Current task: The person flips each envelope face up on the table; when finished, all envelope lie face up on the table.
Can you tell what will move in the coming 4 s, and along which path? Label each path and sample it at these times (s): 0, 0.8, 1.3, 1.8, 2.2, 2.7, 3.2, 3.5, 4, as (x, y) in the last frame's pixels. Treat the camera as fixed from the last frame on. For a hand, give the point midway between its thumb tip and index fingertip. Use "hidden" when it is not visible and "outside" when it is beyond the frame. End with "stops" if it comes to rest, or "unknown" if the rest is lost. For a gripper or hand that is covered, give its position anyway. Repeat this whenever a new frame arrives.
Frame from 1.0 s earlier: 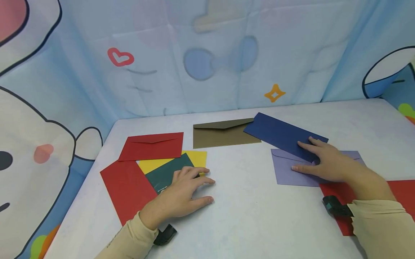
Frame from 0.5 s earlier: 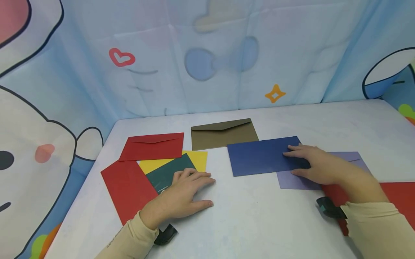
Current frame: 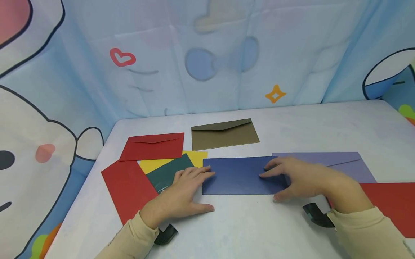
dark blue envelope: (245, 176) (243, 184) (243, 185) (246, 176) (244, 170) (239, 170) (240, 174) (239, 176) hidden
yellow envelope: (196, 158) (196, 158) (196, 158) (196, 158) (198, 162) (194, 190) (195, 189) (195, 189) hidden
left hand: (226, 188) (224, 194) (225, 192) (224, 177) (216, 174) stops
right hand: (275, 187) (274, 190) (273, 190) (272, 177) (270, 160) (269, 152) (266, 163) (266, 168) unknown

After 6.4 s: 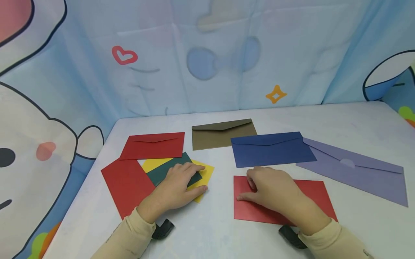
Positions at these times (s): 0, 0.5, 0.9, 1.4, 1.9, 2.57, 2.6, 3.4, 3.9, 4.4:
long red envelope: (283, 201) (277, 201) (257, 204) (253, 196) (254, 197) (246, 192) (246, 192) (242, 175) (241, 174) hidden
yellow envelope: (204, 176) (204, 176) (204, 176) (204, 176) (204, 176) (204, 176) (204, 176) (195, 191) (193, 198) (191, 201)
left hand: (218, 177) (223, 183) (229, 194) (228, 201) (229, 201) (222, 196) (222, 196) (218, 172) (218, 173) unknown
right hand: (258, 192) (284, 200) (263, 202) (259, 197) (266, 205) (277, 196) (277, 196) (275, 167) (276, 162) unknown

